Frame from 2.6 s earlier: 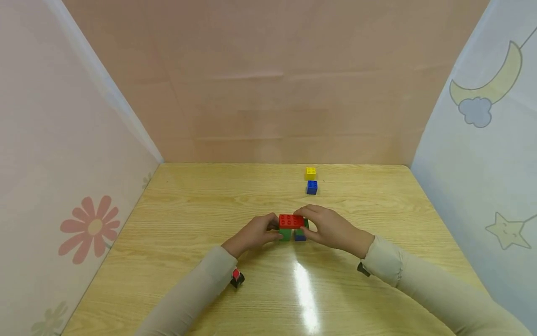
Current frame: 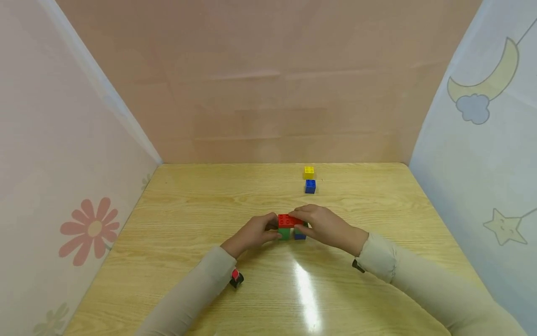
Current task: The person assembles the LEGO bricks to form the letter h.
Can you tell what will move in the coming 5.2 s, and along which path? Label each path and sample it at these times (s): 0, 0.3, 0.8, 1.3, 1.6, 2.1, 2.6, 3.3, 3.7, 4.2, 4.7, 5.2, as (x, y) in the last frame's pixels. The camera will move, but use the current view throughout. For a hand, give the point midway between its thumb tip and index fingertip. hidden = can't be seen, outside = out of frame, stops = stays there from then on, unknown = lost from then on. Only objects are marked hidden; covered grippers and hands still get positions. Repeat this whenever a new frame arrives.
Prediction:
right hand: (296, 225) (296, 225) (297, 226) (297, 226) (297, 226) (296, 225) (296, 224) (306, 201) (313, 191) (318, 187) stops

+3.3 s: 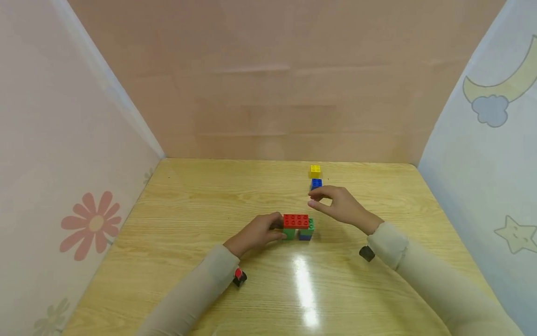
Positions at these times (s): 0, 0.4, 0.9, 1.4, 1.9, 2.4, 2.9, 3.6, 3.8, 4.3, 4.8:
small blue LEGO brick: (316, 184) (316, 184) (316, 184) (316, 184) (315, 188) (313, 194) (312, 198) (304, 201) (301, 203) (295, 210) (293, 212)
right hand: (313, 202) (320, 191) (325, 186) (325, 185) (324, 187) (323, 194) (322, 199) (314, 202) (311, 205) (304, 211) (302, 214)

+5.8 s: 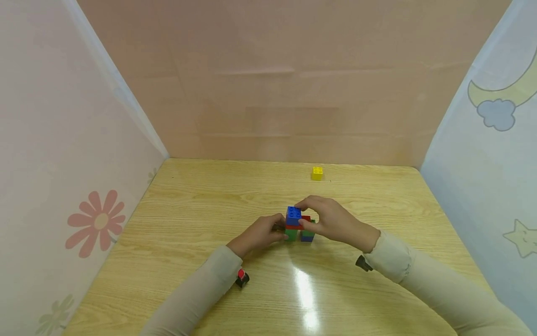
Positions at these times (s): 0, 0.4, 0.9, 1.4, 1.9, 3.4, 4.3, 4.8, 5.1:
right hand: (301, 218) (301, 219) (301, 221) (300, 221) (300, 221) (301, 221) (300, 219) (311, 201) (323, 181)

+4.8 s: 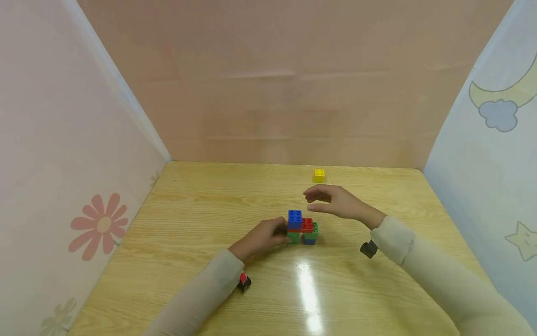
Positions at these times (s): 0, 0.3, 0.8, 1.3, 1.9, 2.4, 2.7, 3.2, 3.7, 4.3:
small yellow LEGO brick: (319, 175) (319, 175) (319, 175) (319, 175) (317, 175) (315, 179) (315, 179) (304, 184) (300, 192) (298, 204)
right hand: (312, 203) (324, 184) (328, 176) (328, 175) (328, 174) (326, 177) (324, 178) (314, 181) (309, 191) (308, 203)

